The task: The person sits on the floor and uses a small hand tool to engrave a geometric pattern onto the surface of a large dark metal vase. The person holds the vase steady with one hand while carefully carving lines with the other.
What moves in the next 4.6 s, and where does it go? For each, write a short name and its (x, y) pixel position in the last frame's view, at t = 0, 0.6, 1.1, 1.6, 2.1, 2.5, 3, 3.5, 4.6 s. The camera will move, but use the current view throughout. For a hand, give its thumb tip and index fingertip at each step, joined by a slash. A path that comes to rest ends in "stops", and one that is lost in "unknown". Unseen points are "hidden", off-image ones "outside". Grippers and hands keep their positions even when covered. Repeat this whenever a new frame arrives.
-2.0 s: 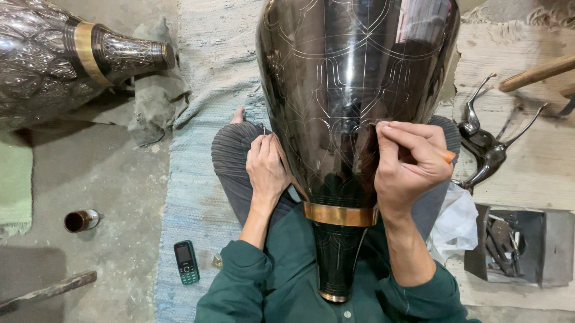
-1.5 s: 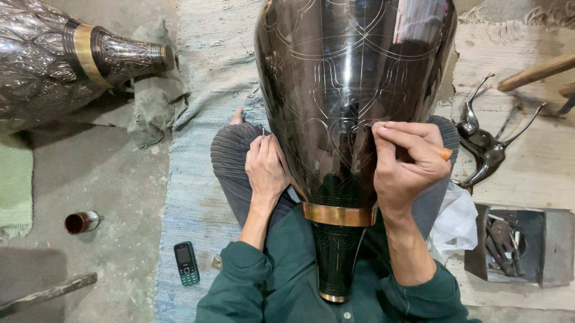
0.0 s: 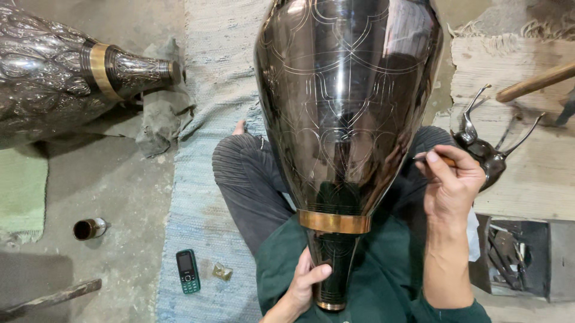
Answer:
engraving tool with orange handle: (445, 161) (447, 97) (469, 89) (387, 149) (384, 151) (377, 147) (376, 143) (377, 141) (380, 146)
left hand: (326, 265)/(332, 239) (343, 279)/(325, 226) (324, 261)/(331, 231) (320, 257)/(339, 239) (329, 266)/(340, 240) (330, 265)/(338, 235) stops
right hand: (433, 155)/(440, 148) (442, 65)/(428, 74) (467, 63)/(473, 55) (357, 136)/(364, 131) (355, 137)/(359, 134) (349, 137)/(349, 136) (349, 137)/(346, 138) (349, 138)/(348, 140) (353, 150)/(351, 153)

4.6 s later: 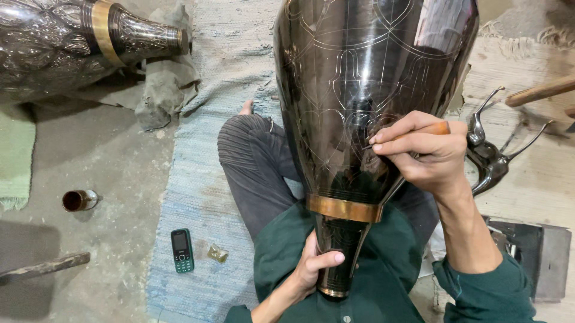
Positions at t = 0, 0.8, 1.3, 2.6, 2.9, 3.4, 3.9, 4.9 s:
engraving tool with orange handle: (410, 137) (412, 144) (449, 113) (441, 103) (446, 109) (445, 121) (442, 130) (438, 146)
right hand: (379, 141)/(378, 143) (389, 149)/(384, 156) (409, 117)/(421, 108) (401, 108)/(408, 109) (404, 112)/(412, 113) (405, 117)/(415, 123) (405, 122)/(413, 129) (405, 131)/(414, 139)

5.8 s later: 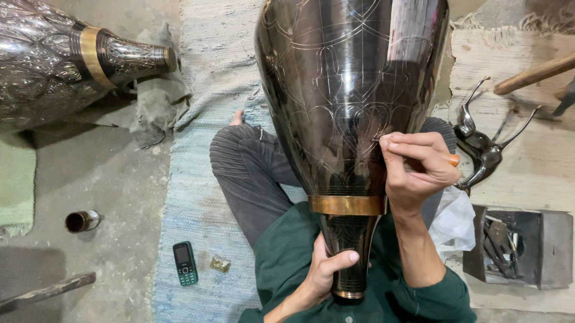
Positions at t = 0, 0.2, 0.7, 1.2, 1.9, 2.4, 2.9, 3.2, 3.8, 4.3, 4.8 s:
engraving tool with orange handle: (419, 150) (420, 149) (419, 149) (416, 153) (411, 160) (413, 160) (436, 317) (439, 233) (443, 128) (423, 108) (430, 98)
left hand: (355, 253)/(354, 227) (354, 254)/(354, 228) (355, 254)/(354, 227) (358, 253)/(354, 227) (359, 254)/(356, 228) (358, 255)/(357, 229) (354, 253)/(353, 228) (357, 255)/(356, 230) (339, 267)/(365, 251) (334, 262)/(373, 269) (335, 258)/(374, 261)
right hand: (385, 137)/(392, 143) (389, 134)/(396, 141) (386, 136)/(393, 141) (382, 140)/(390, 146) (376, 147)/(384, 155) (377, 155)/(387, 160) (453, 310)/(439, 315) outside/(522, 306) (427, 120)/(443, 101) (390, 103)/(404, 87) (393, 94)/(404, 83)

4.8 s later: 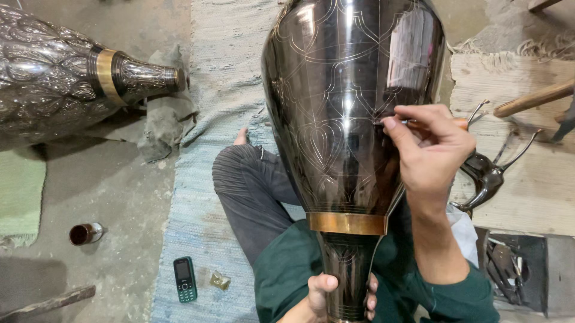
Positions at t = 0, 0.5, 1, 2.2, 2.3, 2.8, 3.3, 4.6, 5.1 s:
engraving tool with orange handle: (422, 124) (422, 137) (422, 140) (412, 138) (410, 138) (408, 135) (409, 134) (412, 141) (412, 145)
right hand: (387, 119)/(397, 109) (388, 130)/(398, 124) (388, 129)/(394, 127) (377, 131)/(381, 129) (376, 132)/(379, 130) (375, 131)/(377, 131) (377, 131)/(379, 132) (380, 144)/(383, 146) (380, 148)/(383, 152)

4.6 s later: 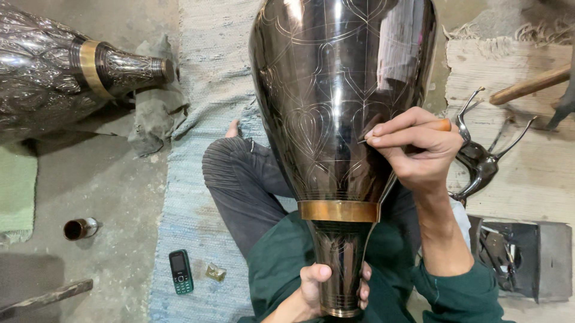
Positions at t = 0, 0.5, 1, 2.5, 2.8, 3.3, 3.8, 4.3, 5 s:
engraving tool with orange handle: (406, 133) (406, 136) (405, 140) (411, 94) (409, 92) (407, 92) (409, 91) (415, 100) (420, 108)
right hand: (373, 137)/(376, 139) (374, 141)/(377, 145) (376, 145)/(378, 150) (374, 102)/(380, 106) (373, 103)/(381, 81) (373, 104)/(374, 82) (374, 105)/(379, 107) (377, 105)/(387, 114) (380, 109)/(391, 121)

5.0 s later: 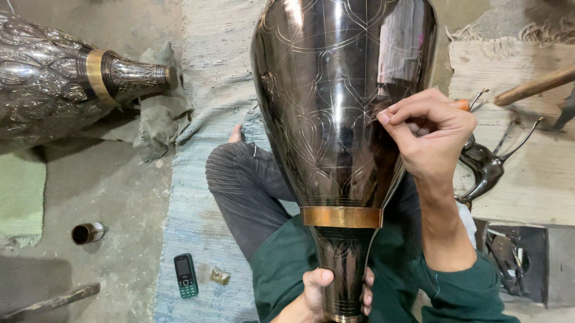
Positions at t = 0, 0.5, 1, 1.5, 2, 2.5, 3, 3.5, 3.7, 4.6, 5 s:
engraving tool with orange handle: (422, 111) (424, 111) (424, 123) (425, 127) (425, 130) (424, 133) (423, 139) (423, 144) (422, 146) (418, 158) (414, 161)
right hand: (383, 112)/(393, 124) (385, 112)/(393, 124) (387, 119)/(397, 129) (387, 122)/(397, 134) (388, 123)/(397, 135) (388, 123)/(396, 135) (387, 129)/(396, 142) (389, 133)/(396, 145) (386, 136)/(393, 150) (383, 145)/(391, 156) (379, 150)/(387, 161)

